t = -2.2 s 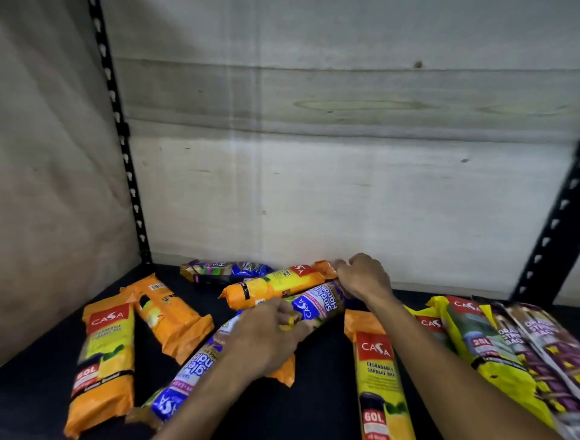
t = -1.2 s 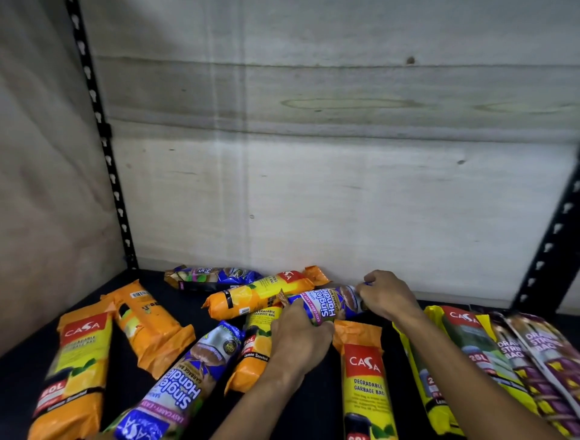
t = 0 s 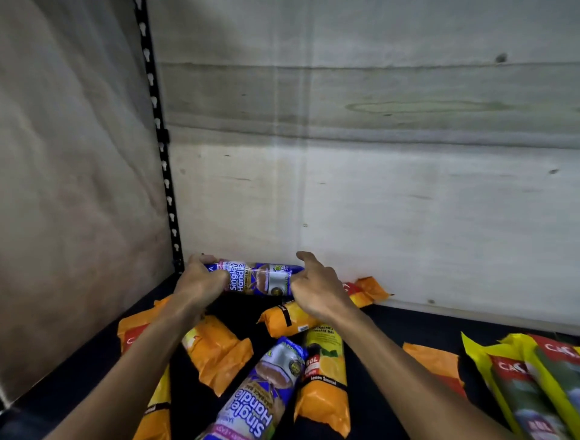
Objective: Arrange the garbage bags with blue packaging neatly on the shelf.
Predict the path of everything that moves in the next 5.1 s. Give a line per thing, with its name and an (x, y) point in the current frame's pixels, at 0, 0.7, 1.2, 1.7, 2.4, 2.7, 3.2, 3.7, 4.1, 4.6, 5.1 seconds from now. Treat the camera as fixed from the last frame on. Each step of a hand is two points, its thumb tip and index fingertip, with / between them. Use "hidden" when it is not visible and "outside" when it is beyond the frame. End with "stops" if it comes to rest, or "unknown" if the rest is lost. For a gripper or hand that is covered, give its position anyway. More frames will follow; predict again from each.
blue garbage bag roll: (254, 279) (253, 298) (246, 303) stops
blue garbage bag roll: (256, 395) (256, 395) (252, 420) (243, 419) (368, 367) (386, 376) (377, 384) (377, 365) stops
orange garbage bag pack: (437, 370) (437, 370) (437, 370) (437, 370) (437, 370) (437, 370) (426, 422) (438, 431) (369, 407) (272, 402) (265, 408)
left hand: (228, 280)/(223, 264) (239, 295)/(224, 282) (225, 415)/(190, 402) outside (341, 320)/(340, 304) (377, 320)/(377, 310) (387, 334)/(385, 317) (408, 387)/(404, 373) (377, 341)/(366, 357) (267, 370)/(249, 370) (256, 379)/(224, 344)
right hand: (297, 278)/(296, 251) (289, 286)/(286, 280) (275, 345)/(296, 351) (279, 343)/(300, 338) (372, 430)/(387, 408) outside/(385, 432) (430, 428)/(447, 393) (427, 438)/(464, 387) (350, 412)/(387, 353) (255, 436)/(285, 375) outside/(279, 384)

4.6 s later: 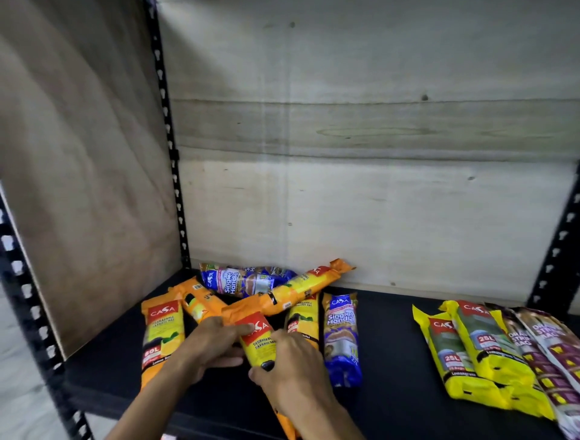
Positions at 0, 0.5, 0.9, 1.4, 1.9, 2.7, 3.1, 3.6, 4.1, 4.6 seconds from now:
blue garbage bag roll: (243, 282) (243, 282) (243, 282) (239, 280) (241, 270) (360, 283) (399, 324) (411, 331) (412, 326) (416, 331)
blue garbage bag roll: (341, 338) (341, 338) (341, 338) (341, 338) (341, 338) (341, 338) (341, 338) (341, 338) (399, 325) (431, 331)
left hand: (258, 327)/(244, 329) (250, 335)/(225, 313) (231, 299)/(212, 296) (221, 268)/(202, 276) (216, 259)/(211, 261) (345, 263)/(334, 242) (396, 301)/(386, 288) (402, 306)/(390, 292) (358, 330)/(342, 316) (391, 335)/(369, 320)
right hand: (249, 366)/(271, 329) (253, 373)/(267, 339) (256, 307)/(272, 299) (255, 287)/(267, 269) (257, 278)/(267, 263) (363, 292)/(376, 285) (380, 344)/(415, 308) (374, 376)/(408, 351) (393, 347)/(406, 328) (402, 356)/(411, 334)

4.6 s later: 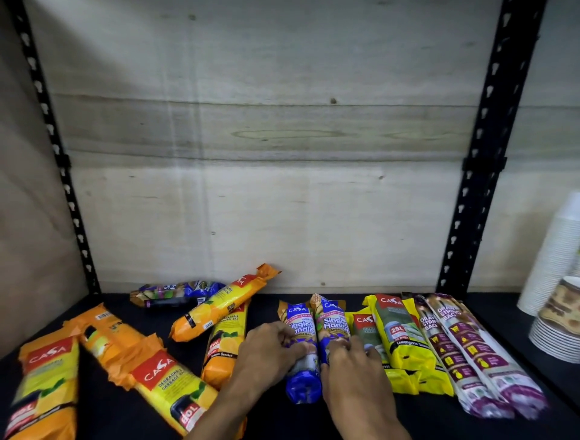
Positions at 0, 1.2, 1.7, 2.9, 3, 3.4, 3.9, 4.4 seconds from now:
blue garbage bag roll: (333, 334) (328, 323) stops
blue garbage bag roll: (301, 351) (290, 346) stops
blue garbage bag roll: (177, 294) (182, 293) (182, 293) (283, 303) (292, 301) (315, 313) (320, 322) (320, 318)
left hand: (313, 340)/(295, 326) (164, 283)/(150, 301) (165, 284)/(150, 292) (272, 265)/(260, 256) (282, 263)/(269, 254) (310, 277)/(293, 269) (313, 288)/(290, 284) (286, 300)/(277, 302)
right hand: (324, 360)/(334, 335) (276, 329)/(288, 305) (273, 335)/(283, 317) (285, 307)/(292, 300) (286, 309)/(303, 296) (296, 326)/(332, 302) (303, 328)/(340, 304) (301, 329)/(331, 311)

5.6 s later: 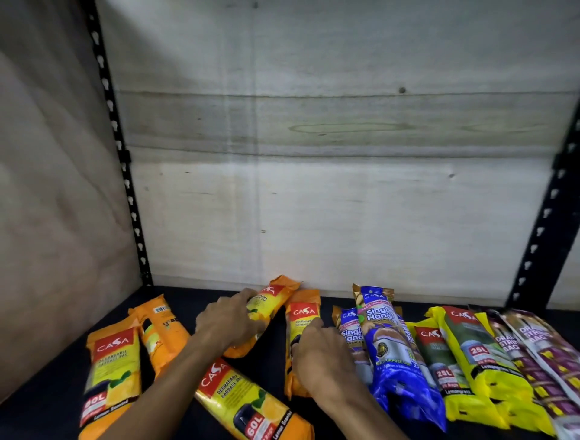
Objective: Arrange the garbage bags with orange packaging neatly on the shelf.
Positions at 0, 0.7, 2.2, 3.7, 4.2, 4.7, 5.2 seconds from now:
orange garbage bag pack: (163, 333) (163, 333) (163, 333) (163, 333) (168, 348) (165, 319) (156, 337)
orange garbage bag pack: (258, 313) (274, 334) (260, 354) stops
orange garbage bag pack: (302, 340) (309, 343) (316, 346) stops
orange garbage bag pack: (243, 402) (243, 402) (246, 385) (292, 337) (290, 335) (285, 340) (285, 340)
left hand: (267, 321)/(255, 288) (279, 334)/(273, 312) (232, 323)/(226, 337) (278, 308)/(276, 308) (214, 340)/(173, 318) (193, 305)/(185, 302) (205, 242)/(189, 248)
right hand: (296, 344)/(317, 323) (297, 349)/(308, 331) (239, 413)/(277, 360) (269, 340)/(305, 317) (264, 342)/(293, 313) (249, 329)/(271, 296) (192, 329)/(209, 297)

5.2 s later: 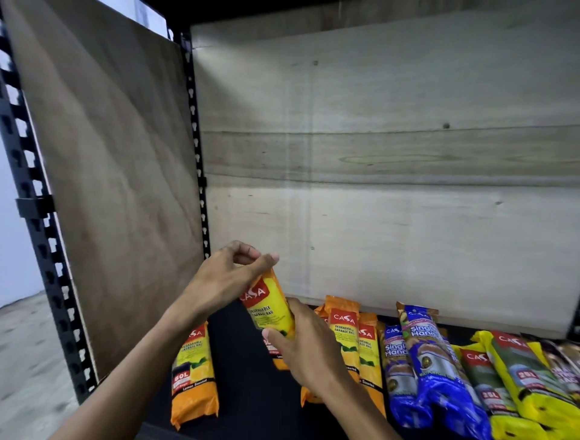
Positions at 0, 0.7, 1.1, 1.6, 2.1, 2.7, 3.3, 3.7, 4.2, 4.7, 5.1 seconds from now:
orange garbage bag pack: (193, 370) (193, 370) (193, 370) (193, 370) (194, 370) (263, 342) (300, 349) (301, 348) (299, 350) (293, 347) (258, 342)
orange garbage bag pack: (269, 313) (278, 333) (282, 337) (290, 334) (296, 352) (296, 352) (296, 352) (296, 352) (291, 377) (275, 380) (234, 374)
orange garbage bag pack: (313, 386) (313, 386) (313, 386) (313, 386) (313, 386) (313, 386) (313, 386) (313, 386) (331, 349) (315, 350) (278, 351)
orange garbage bag pack: (369, 358) (369, 358) (369, 358) (369, 358) (369, 358) (369, 358) (369, 358) (369, 358) (372, 342) (361, 341) (323, 340)
orange garbage bag pack: (343, 340) (343, 340) (337, 338) (340, 343) (341, 347) (341, 347) (338, 348) (339, 346) (340, 347) (332, 344) (297, 336)
left hand: (277, 254)/(262, 258) (279, 324)/(274, 311) (282, 330)/(276, 318) (292, 330)/(286, 321) (210, 345)/(175, 335) (279, 330)/(256, 304) (301, 323)/(295, 306) (302, 321)/(295, 308) (302, 322)/(296, 308) (296, 320)/(291, 304) (263, 318)/(260, 302)
right hand: (262, 324)/(273, 300) (265, 340)/(292, 316) (299, 338)/(311, 323) (323, 334)/(337, 312) (322, 337)/(337, 314) (322, 336)/(337, 314) (333, 334)/(341, 316) (329, 338)/(343, 319) (329, 337)/(345, 319) (320, 335)/(335, 316) (285, 328)/(302, 311)

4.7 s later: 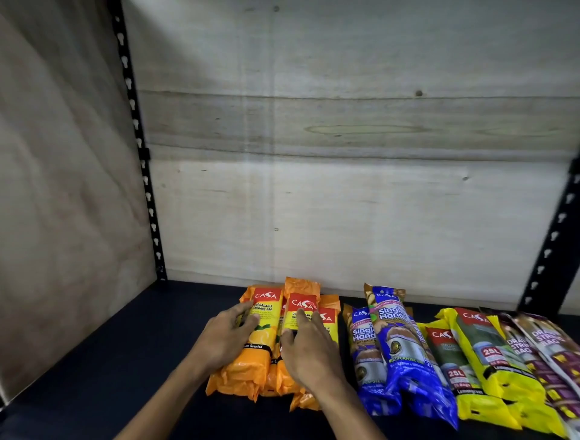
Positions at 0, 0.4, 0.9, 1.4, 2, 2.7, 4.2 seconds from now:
blue garbage bag roll: (433, 366) (433, 366) (433, 366) (426, 384) (366, 370) (384, 344) (384, 344)
blue garbage bag roll: (369, 359) (369, 359) (369, 359) (370, 366) (313, 357) (307, 350) (307, 350)
blue garbage bag roll: (396, 337) (396, 337) (396, 337) (394, 332) (337, 325) stops
orange garbage bag pack: (255, 339) (216, 336) (212, 332) (205, 334) stops
orange garbage bag pack: (228, 386) (183, 377) (191, 379) (172, 374) stops
orange garbage bag pack: (275, 349) (234, 351) (217, 364) (220, 375) (220, 375) (220, 375) hidden
orange garbage bag pack: (328, 331) (287, 331) (273, 359) (279, 352) stops
orange garbage bag pack: (297, 332) (260, 327) (251, 331) stops
bunch of yellow garbage bag packs: (482, 367) (482, 367) (482, 367) (482, 367) (482, 367) (479, 365) (431, 349)
left hand: (258, 309)/(253, 291) (220, 310)/(217, 291) (243, 295)/(235, 274) (377, 325)/(374, 331) (334, 317)/(331, 324) (439, 331)/(421, 313) outside/(556, 360)
right hand: (284, 325)/(300, 302) (245, 320)/(265, 299) (278, 298)/(287, 289) (395, 319)/(400, 331) (335, 308)/(343, 313) (474, 319)/(485, 322) (579, 353)/outside

